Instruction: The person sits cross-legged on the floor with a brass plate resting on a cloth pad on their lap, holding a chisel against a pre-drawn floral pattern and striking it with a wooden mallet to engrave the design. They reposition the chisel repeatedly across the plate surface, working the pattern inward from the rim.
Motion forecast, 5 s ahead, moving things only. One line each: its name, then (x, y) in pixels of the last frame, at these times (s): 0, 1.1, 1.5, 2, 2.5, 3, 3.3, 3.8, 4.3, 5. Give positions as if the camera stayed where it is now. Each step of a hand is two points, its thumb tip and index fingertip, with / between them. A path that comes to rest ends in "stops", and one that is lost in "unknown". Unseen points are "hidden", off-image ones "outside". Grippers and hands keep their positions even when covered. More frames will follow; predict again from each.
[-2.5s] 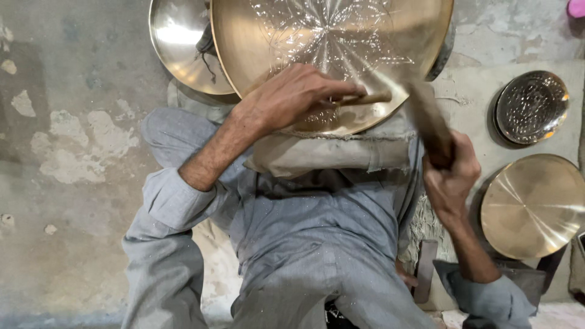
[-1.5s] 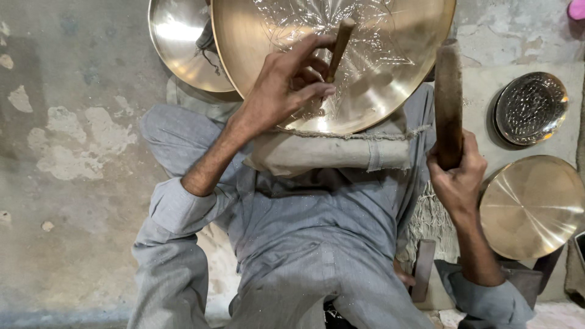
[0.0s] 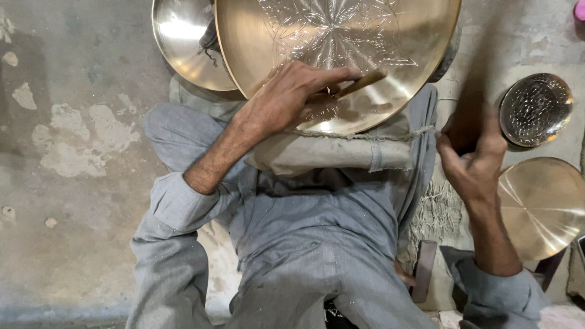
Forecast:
slim engraving chisel: (355, 87) (361, 104) (355, 91) (350, 86) (354, 88) (356, 105) (356, 112) (336, 74) (318, 50) (319, 54)
wooden bar mallet: (475, 91) (441, 145) (474, 112) (437, 115) (439, 120) (420, 150) (446, 174) (423, 162) (471, 74) (471, 8)
left hand: (339, 103)/(359, 73) (335, 113)/(360, 93) (333, 107)/(353, 81) (332, 101)/(353, 75) (334, 105)/(354, 80) (328, 108)/(358, 95) (329, 113)/(358, 102) (330, 84)/(351, 70) (328, 76)/(316, 38) (329, 78)/(314, 41)
right hand: (445, 132)/(474, 101) (429, 146)/(442, 137) (441, 144)/(456, 124) (442, 156)/(454, 128) (410, 180)/(436, 155) (393, 195)/(413, 178) (390, 199)/(400, 197) (398, 203)/(416, 188) (465, 136)/(493, 95) (493, 44)/outside

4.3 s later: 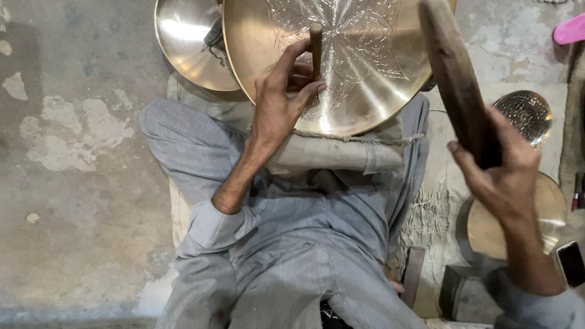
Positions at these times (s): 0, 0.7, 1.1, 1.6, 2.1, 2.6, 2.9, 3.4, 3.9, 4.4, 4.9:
slim engraving chisel: (316, 57) (317, 60) (311, 62) (302, 64) (302, 66) (310, 63) (321, 60) (322, 61) (326, 60) (319, 57) (307, 64)
wooden bar mallet: (460, 87) (462, 24) (472, 6) (428, 2) (406, 5) (423, 8) (463, 13) (427, 19) (482, 15) (465, 8) (396, 5)
left hand: (325, 82)/(315, 45) (325, 83)/(313, 48) (320, 79)/(307, 54) (322, 80)/(297, 57) (321, 81)/(296, 59) (322, 82)/(306, 58) (323, 80)/(314, 54) (321, 82)/(315, 49) (325, 85)/(320, 50) (323, 80)/(314, 49) (319, 83)/(304, 60)
right hand: (454, 145)/(480, 107) (481, 59)/(483, 5) (476, 26)/outside (437, 28)/outside (416, 34)/outside (452, 24)/outside (466, 41)/(449, 8) (479, 55)/outside (482, 43)/(472, 5) (473, 28)/(466, 1) (444, 22)/outside

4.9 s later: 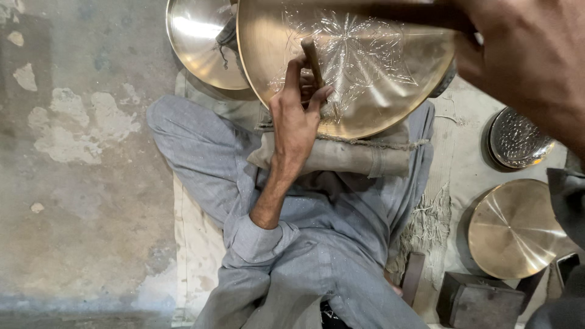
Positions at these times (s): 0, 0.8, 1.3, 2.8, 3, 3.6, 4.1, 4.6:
slim engraving chisel: (314, 66) (323, 61) (339, 63) (321, 66) (331, 66) (343, 65) (346, 64) (341, 62)
wooden bar mallet: (407, 11) (401, 19) (459, 31) (395, 29) (401, 37) (432, 47) (500, 38) (485, 33)
left hand: (326, 85)/(311, 61) (328, 84)/(320, 52) (334, 88)/(334, 53) (326, 89)/(313, 57) (329, 90)/(324, 58) (337, 93)/(337, 56) (335, 91)/(341, 55) (333, 89)/(334, 51)
right hand: (454, 29)/(441, 1) (480, 47)/(457, 2) (482, 63)/(479, 21) (470, 42)/(453, 12) (459, 51)/(453, 14) (496, 80)/(482, 35) (485, 64)/(491, 15) (474, 55)/(472, 16)

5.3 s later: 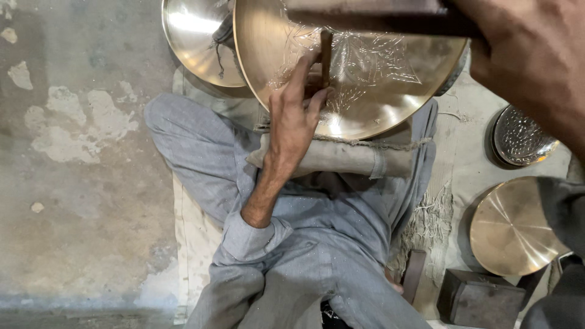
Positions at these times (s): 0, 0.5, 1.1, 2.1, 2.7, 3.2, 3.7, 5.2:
slim engraving chisel: (326, 60) (316, 66) (338, 60) (333, 59) (337, 60) (351, 78) (347, 67) (345, 68)
wooden bar mallet: (393, 16) (392, 20) (430, 21) (478, 38) (412, 37) (428, 65) (508, 46) (429, 48)
left hand: (327, 87)/(318, 51) (322, 89)/(307, 55) (332, 89)/(333, 49) (330, 87)/(329, 52) (333, 93)/(330, 56) (337, 100)/(346, 62) (335, 94)/(344, 59) (336, 98)/(340, 56)
right hand: (467, 37)/(460, 0) (454, 31)/(450, 0) (478, 65)/(470, 3) (473, 63)/(473, 6) (480, 72)/(466, 17) (478, 107)/(469, 52) (487, 79)/(505, 27) (490, 88)/(471, 33)

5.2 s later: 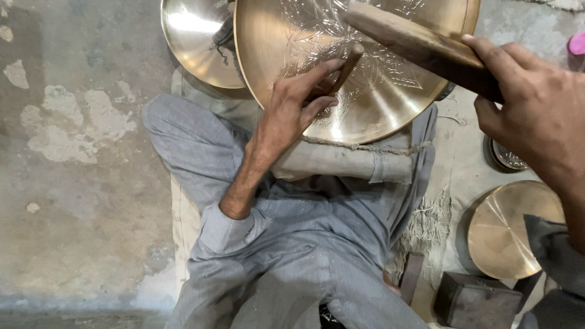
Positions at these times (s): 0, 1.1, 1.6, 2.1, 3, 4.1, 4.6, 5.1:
slim engraving chisel: (346, 70) (346, 76) (342, 74) (222, 67) (297, 53) (347, 53) (353, 62) (353, 62)
wooden bar mallet: (430, 52) (475, 76) (450, 65) (467, 53) (506, 102) (457, 50) (441, 48) (456, 45)
left hand: (336, 100)/(340, 59) (333, 105)/(340, 65) (330, 103)/(338, 63) (247, 81)/(221, 55) (309, 79)/(290, 34) (338, 80)/(345, 45) (340, 84)/(349, 50) (342, 86)/(351, 49)
right hand: (489, 92)/(471, 38) (462, 98)/(477, 42) (477, 100)/(483, 51) (434, 100)/(461, 82) (405, 124)/(426, 117) (475, 93)/(502, 42) (499, 84)/(501, 29) (497, 90)/(503, 30)

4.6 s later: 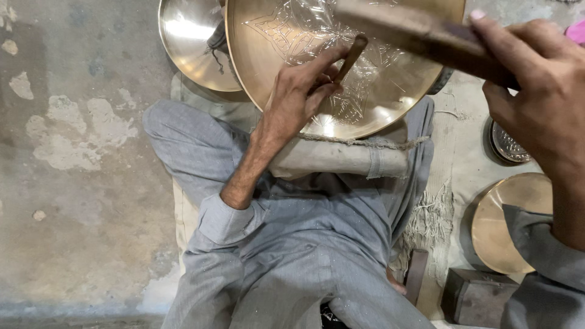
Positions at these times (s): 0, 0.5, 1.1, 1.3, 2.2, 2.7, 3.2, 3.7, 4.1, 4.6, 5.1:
slim engraving chisel: (348, 61) (349, 61) (346, 57) (346, 55) (345, 64) (345, 68) (344, 68) (340, 69) (319, 55) (345, 55) (350, 63)
wooden bar mallet: (434, 43) (449, 39) (426, 45) (467, 47) (464, 46) (463, 62) (429, 65) (422, 68) (491, 64) (485, 77) (488, 61)
left hand: (337, 84)/(344, 50) (339, 85)/(346, 48) (335, 81)/(342, 47) (334, 80)/(340, 45) (336, 90)/(341, 51) (338, 96)/(343, 57) (338, 98)/(338, 59) (336, 102)/(333, 60) (324, 76)/(317, 38) (338, 82)/(347, 42) (335, 85)/(349, 48)
right hand: (494, 76)/(493, 21) (493, 82)/(495, 22) (483, 82)/(478, 24) (476, 78)/(480, 26) (469, 90)/(473, 32) (471, 96)/(469, 38) (468, 105)/(461, 45) (459, 105)/(457, 48) (466, 110)/(484, 66) (433, 120)/(450, 99) (470, 98)/(493, 51)

